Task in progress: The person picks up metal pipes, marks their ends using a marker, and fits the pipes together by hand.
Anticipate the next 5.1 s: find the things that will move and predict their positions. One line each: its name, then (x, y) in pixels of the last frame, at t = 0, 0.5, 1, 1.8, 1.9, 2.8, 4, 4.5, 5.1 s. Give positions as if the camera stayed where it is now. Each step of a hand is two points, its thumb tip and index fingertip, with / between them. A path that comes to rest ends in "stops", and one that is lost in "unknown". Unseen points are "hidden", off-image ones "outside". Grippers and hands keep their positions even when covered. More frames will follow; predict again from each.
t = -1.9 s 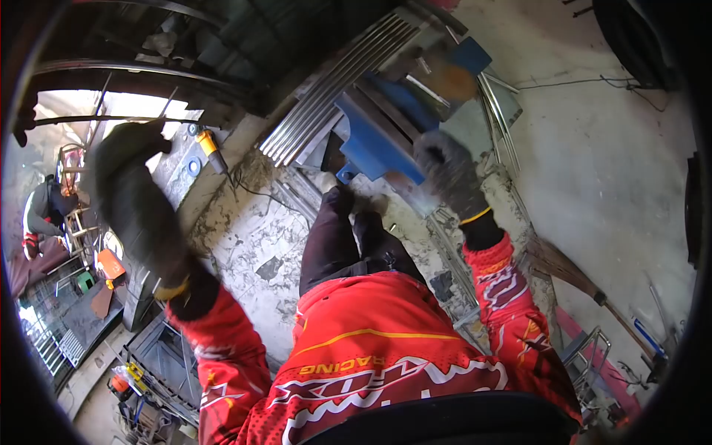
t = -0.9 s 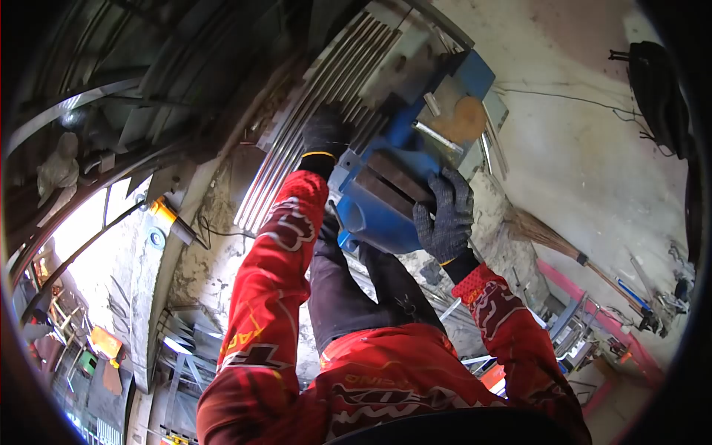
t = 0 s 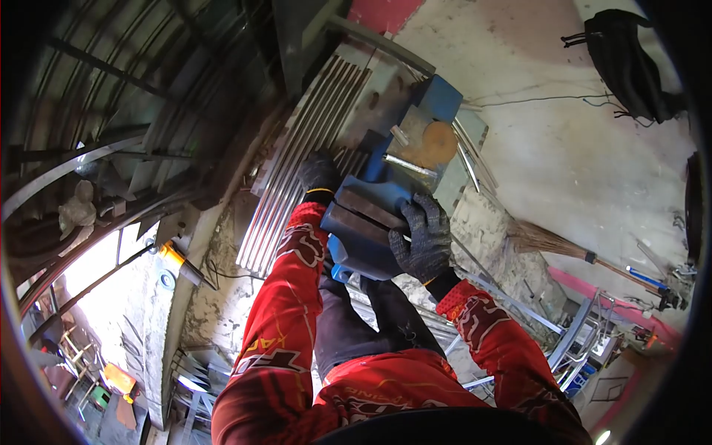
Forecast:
long steel pipe: hidden hidden hidden (268, 186) (268, 185) (317, 342) (297, 431) (277, 444) (284, 424)
short steel pipe: hidden (295, 220) (333, 224) (392, 229) (391, 228) (397, 215) outside outside (184, 399)
left hand: (328, 164)/(324, 154) (303, 225)/(300, 213) (426, 237)/(411, 213) (262, 215)/(256, 212) (260, 214)/(255, 212) (333, 373)/(332, 375) (313, 438)/(315, 432) outside/(291, 441) (303, 431)/(304, 427)
right hand: (395, 232)/(407, 203) (391, 245)/(405, 209) (397, 243)/(406, 217) (404, 233)/(407, 217) (403, 233)/(407, 217) (400, 229)/(406, 211) outside outside (197, 408)/(197, 399)

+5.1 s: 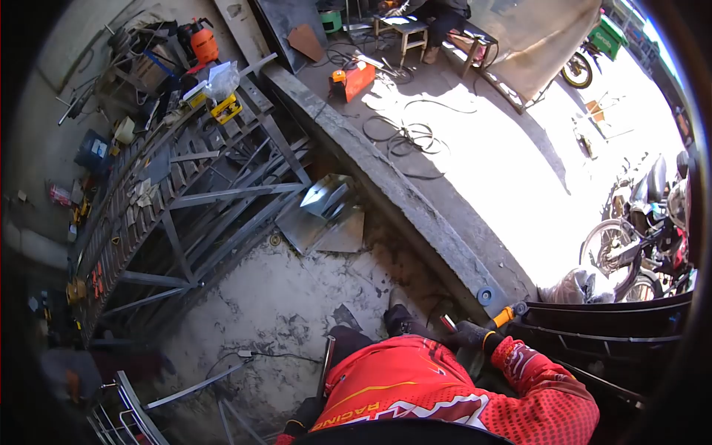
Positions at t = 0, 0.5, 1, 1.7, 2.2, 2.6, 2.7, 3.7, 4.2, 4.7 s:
long steel pipe: (325, 373) (316, 357) (311, 350) (304, 342) (345, 324) (400, 325) (405, 325) (403, 260) (404, 257) (401, 254)
short steel pipe: (451, 326) (450, 353) (424, 341) (382, 320) (379, 276) (415, 241) (412, 232) (386, 199) (398, 204) (390, 209)
left hand: (327, 402)/(324, 398) (314, 374)/(313, 373) (296, 383)/(295, 382) (307, 368)/(307, 365) (335, 345)/(330, 342) (416, 345)/(412, 348) (425, 338)/(423, 341) (412, 268)/(407, 268) (410, 266)/(407, 267) (404, 253)/(397, 255)
right hand: (442, 342)/(446, 343) (444, 380)/(443, 374) (424, 389)/(427, 386) (388, 330)/(390, 327) (376, 267)/(371, 262) (420, 238)/(412, 237) (418, 228)/(412, 227) (390, 203)/(388, 200) (402, 204)/(395, 203) (394, 209)/(387, 207)

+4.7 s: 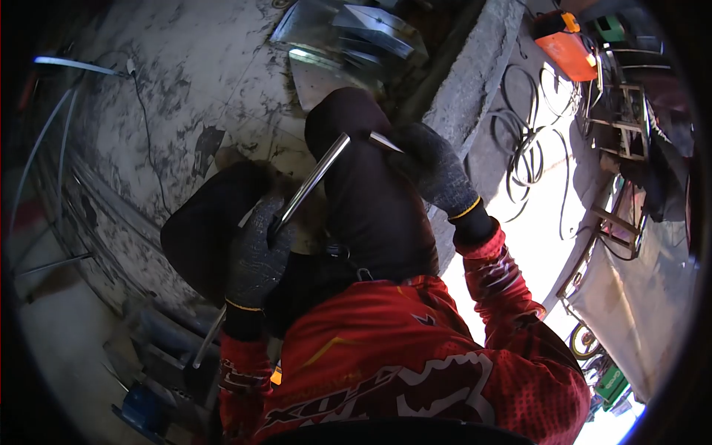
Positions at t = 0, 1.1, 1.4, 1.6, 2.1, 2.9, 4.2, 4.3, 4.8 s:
long steel pipe: (285, 218) (299, 225) (296, 237) (296, 238) (294, 239) (293, 244) (142, 301) (141, 291) (163, 253)
short steel pipe: (393, 146) (389, 157) (392, 169) (393, 175) (392, 173) (403, 169) (62, 344) (71, 348) (81, 286)
left hand: (290, 224)/(280, 208) (313, 218)/(310, 197) (340, 209)/(338, 187) (352, 201)/(351, 176) (355, 191)/(357, 176) (338, 220)/(339, 210) (160, 312)/(152, 304) (161, 304)/(155, 298) (182, 265)/(175, 264)
right hand: (396, 157)/(397, 137) (398, 161)/(380, 140) (399, 176)/(379, 161) (399, 182)/(380, 170) (396, 182)/(381, 164) (408, 175)/(395, 156) (91, 358)/(64, 317) (88, 359)/(72, 322) (91, 310)/(80, 302)

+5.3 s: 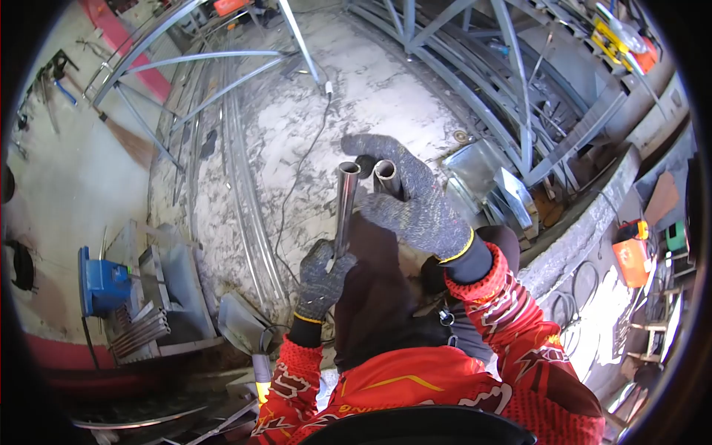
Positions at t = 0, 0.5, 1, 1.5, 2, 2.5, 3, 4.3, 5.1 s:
long steel pipe: (343, 228) (373, 234) (389, 238) (407, 256) (426, 274) (427, 258) (339, 214) (328, 268) (283, 257)
short steel pipe: (387, 181) (491, 199) (509, 234) (509, 240) (507, 272) (513, 247) (369, 178) (388, 211) (417, 232)
left hand: (351, 257)/(343, 254) (354, 255)/(355, 253) (369, 254)/(367, 250) (391, 266)/(390, 251) (422, 283)/(420, 270) (433, 268)/(427, 257) (345, 226)/(332, 213) (336, 260)/(336, 253) (290, 243)/(290, 244)
right hand: (360, 201)/(354, 147) (483, 212)/(478, 182) (501, 241)/(501, 218) (505, 248)/(504, 230) (504, 276)/(501, 263) (492, 255)/(490, 242) (332, 199)/(334, 172) (366, 229)/(363, 222) (414, 244)/(421, 242)

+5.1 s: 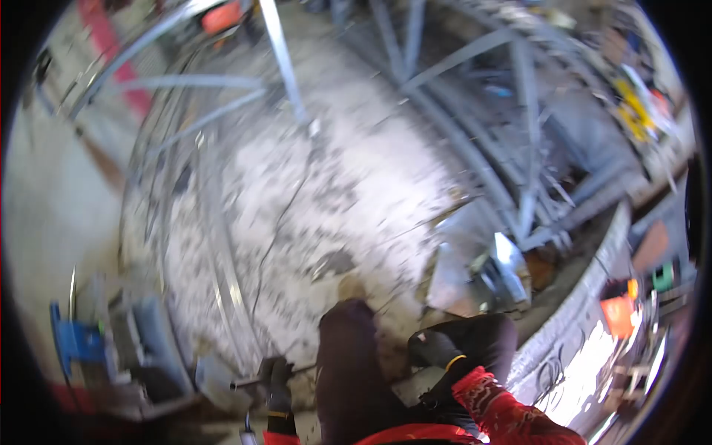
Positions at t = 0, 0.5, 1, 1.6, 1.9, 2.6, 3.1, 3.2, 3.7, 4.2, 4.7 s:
long steel pipe: (276, 376) (299, 383) (288, 383) (296, 341) (351, 356) hidden hidden hidden (100, 235) (139, 175) (151, 189)
left hand: (282, 362)/(282, 362) (315, 371)/(312, 370) (304, 369)/(305, 370) (299, 325)/(299, 321) (359, 338)/(353, 335) outside/(336, 444) (265, 383)/(265, 382) (225, 362)/(228, 360) (78, 213)/(84, 198) (53, 325)/(57, 323) (78, 352)/(81, 355)
right hand: (409, 348)/(415, 342) (419, 356)/(422, 339) (422, 359)/(422, 345) (433, 298)/(429, 296) (431, 333)/(434, 335) (492, 241)/(492, 235) (449, 238)/(438, 228) (392, 231)/(387, 227) (123, 209)/(122, 202) (142, 177)/(146, 165) (144, 197)/(153, 200)

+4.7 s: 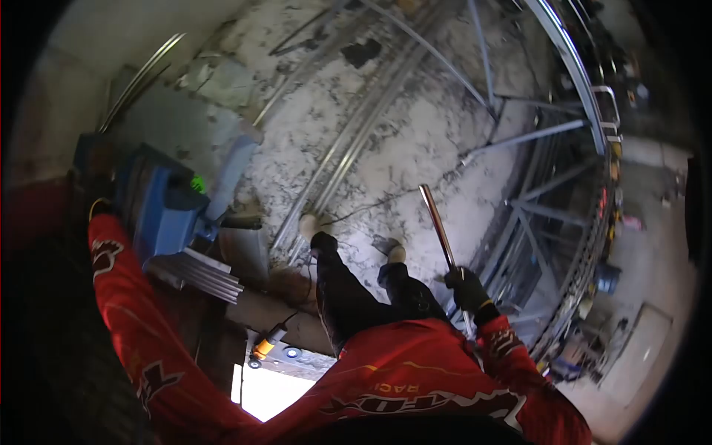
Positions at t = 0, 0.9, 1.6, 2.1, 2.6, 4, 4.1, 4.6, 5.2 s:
long steel pipe: (448, 256) (441, 288) (471, 322) (443, 307) (400, 326) (404, 329) (404, 330) stops
short steel pipe: hidden (451, 297) (467, 329) (442, 312) (399, 333) (402, 331) (402, 332) (400, 330) (406, 333)
blue and white marker: hidden hidden (380, 341) (374, 333) (395, 361) (407, 329) (408, 330) (406, 327) (401, 330)
left hand: (115, 178)/(114, 178) (82, 158)/(79, 162) (388, 342)/(384, 340) (378, 335)/(382, 330) (401, 360)/(404, 354) (412, 336)/(413, 328) (413, 337)/(414, 329) (412, 334)/(410, 326) (407, 335)/(407, 327)
right hand: (449, 274)/(449, 278) (439, 298)/(440, 300) (456, 326)/(455, 323) (432, 309)/(431, 307) (391, 333)/(394, 329) (396, 330)/(401, 324) (397, 331)/(402, 325) (394, 330)/(395, 325) (400, 333)/(402, 328)

